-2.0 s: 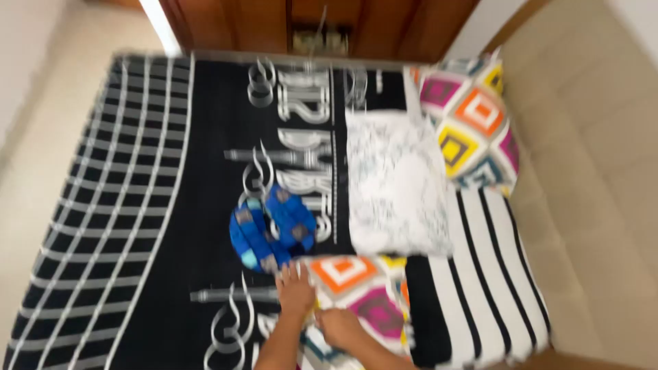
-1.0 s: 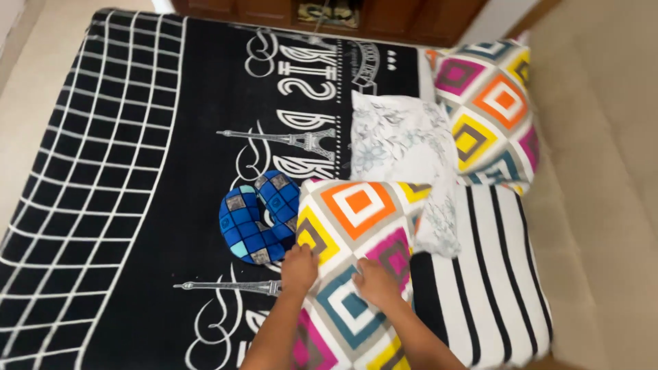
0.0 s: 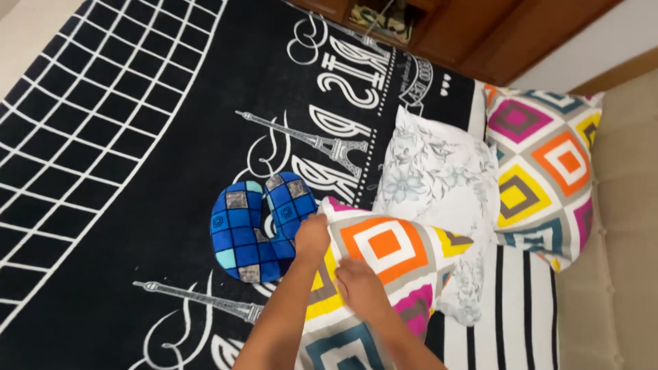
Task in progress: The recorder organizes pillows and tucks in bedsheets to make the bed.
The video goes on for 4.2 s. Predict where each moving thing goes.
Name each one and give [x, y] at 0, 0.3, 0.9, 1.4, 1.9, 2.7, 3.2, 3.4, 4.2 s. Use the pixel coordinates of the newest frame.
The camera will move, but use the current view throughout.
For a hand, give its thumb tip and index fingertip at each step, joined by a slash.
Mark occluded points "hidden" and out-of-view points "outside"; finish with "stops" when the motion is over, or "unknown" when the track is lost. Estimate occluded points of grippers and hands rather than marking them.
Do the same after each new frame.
colorful diamond-patterned pillow: [372, 319] [364, 307] [360, 297] [360, 298] [357, 298] [356, 299] [361, 296] [369, 302] [366, 313]
left hand: [324, 226]/[322, 223] [323, 254]/[326, 248] [339, 254]/[342, 240] [343, 261]/[347, 256] [320, 219]/[321, 217] [332, 252]/[327, 227] [320, 231]/[312, 219] [325, 229]/[320, 230] [338, 304]/[328, 280]
right hand: [337, 280]/[338, 274] [335, 217]/[340, 214] [344, 227]/[346, 226] [333, 219]/[335, 213] [327, 210]/[348, 201] [334, 243]/[334, 239] [333, 254]/[333, 253] [344, 263]/[341, 256] [349, 293]/[349, 270]

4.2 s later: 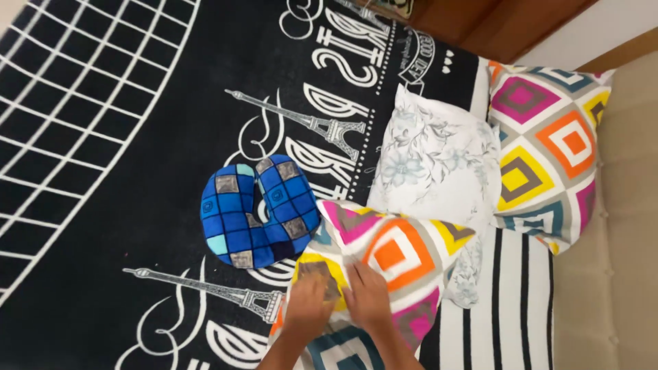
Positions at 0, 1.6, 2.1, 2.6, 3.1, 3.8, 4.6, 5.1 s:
colorful diamond-patterned pillow: [360, 308] [378, 343] [387, 360] [387, 356] outside outside outside outside
left hand: [333, 297]/[324, 272] outside outside outside/[317, 357] [306, 358]/[301, 350] outside outside outside

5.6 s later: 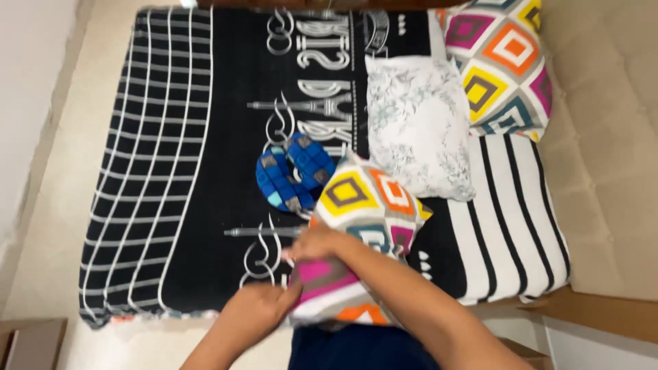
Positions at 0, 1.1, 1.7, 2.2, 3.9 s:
colorful diamond-patterned pillow: [355, 247] [428, 243] [501, 192] [568, 171] [541, 185]
left hand: [286, 306]/[298, 288] [305, 193]/[328, 199] [428, 173]/[428, 170] [496, 189]/[479, 175] [444, 253]/[430, 249]
right hand: [286, 262]/[297, 257] [537, 254]/[524, 231] [527, 213]/[532, 190] [578, 187]/[588, 167] [544, 177]/[549, 171]

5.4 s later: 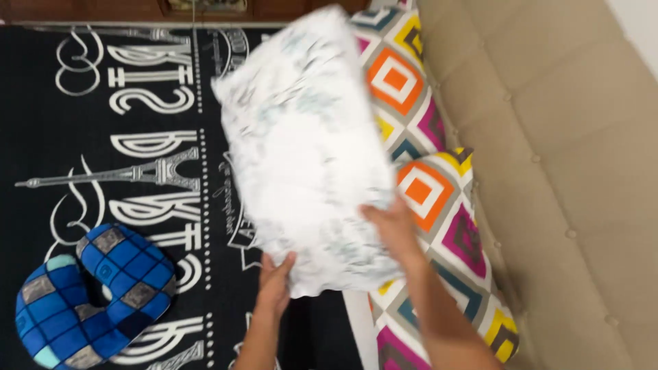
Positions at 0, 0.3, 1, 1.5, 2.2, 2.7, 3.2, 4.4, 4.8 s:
white floral pillow: [308, 164] [412, 167] [374, 191] [375, 189] [384, 179] stops
blue checkered neck pillow: [95, 298] [95, 298] [95, 298] [95, 298] [95, 298] [36, 319] [115, 318] [293, 188] [274, 190]
left hand: [293, 255]/[277, 238] [369, 258]/[349, 236] [345, 285]/[321, 270] [384, 237]/[368, 208] [259, 344]/[258, 326] [55, 368]/[23, 347] [156, 331]/[133, 330] outside/[185, 360] outside
right hand: [365, 208]/[369, 187] [484, 205]/[492, 188] [438, 247]/[465, 231] [385, 216]/[395, 186] unknown

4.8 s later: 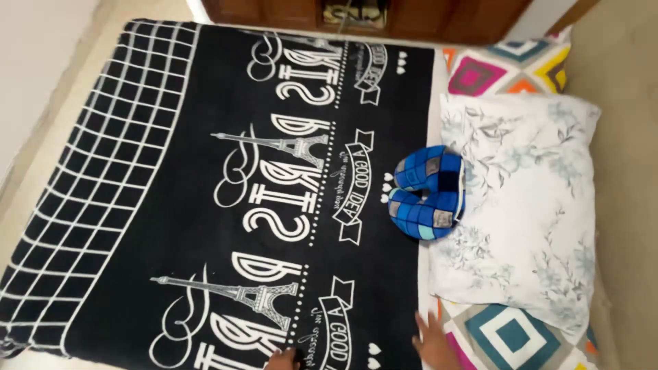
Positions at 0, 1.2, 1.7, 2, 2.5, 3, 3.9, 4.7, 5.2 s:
black-and-white Paris blanket: [236, 185] [236, 185] [236, 185] [236, 185] [236, 185] [196, 246] [170, 248] [205, 249] [233, 257]
left hand: [298, 359]/[296, 342] outside outside outside [97, 369]/[97, 360] [98, 314]/[116, 309] [18, 319]/[36, 307] [218, 349]/[224, 335] [247, 332]/[249, 328]
right hand: [412, 337]/[416, 309] outside outside outside outside [181, 327]/[184, 325] [84, 306]/[98, 299] [282, 320]/[278, 319] [304, 329]/[305, 337]

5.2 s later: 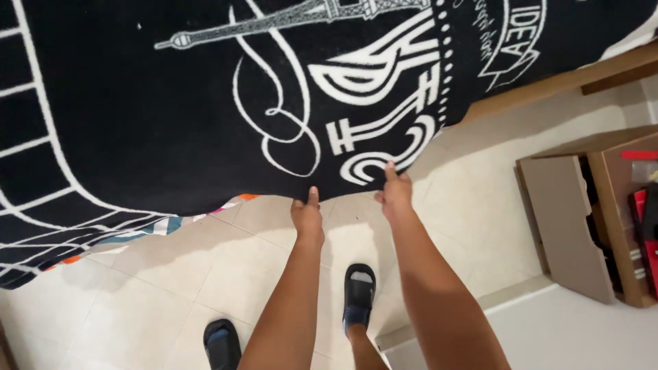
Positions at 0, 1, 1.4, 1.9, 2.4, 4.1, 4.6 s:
black-and-white Paris blanket: [247, 92] [315, 80] [305, 45] [391, 51] [210, 82] stops
left hand: [317, 187]/[314, 184] [407, 164]/[405, 173] [406, 223]/[401, 227] [496, 143]/[496, 148] [479, 198]/[473, 203] unknown
right hand: [390, 162]/[390, 172] [471, 144]/[465, 145] [503, 170]/[493, 169] [568, 123]/[540, 127] [554, 157]/[534, 160] [484, 290]/[483, 257] [433, 277]/[422, 226]

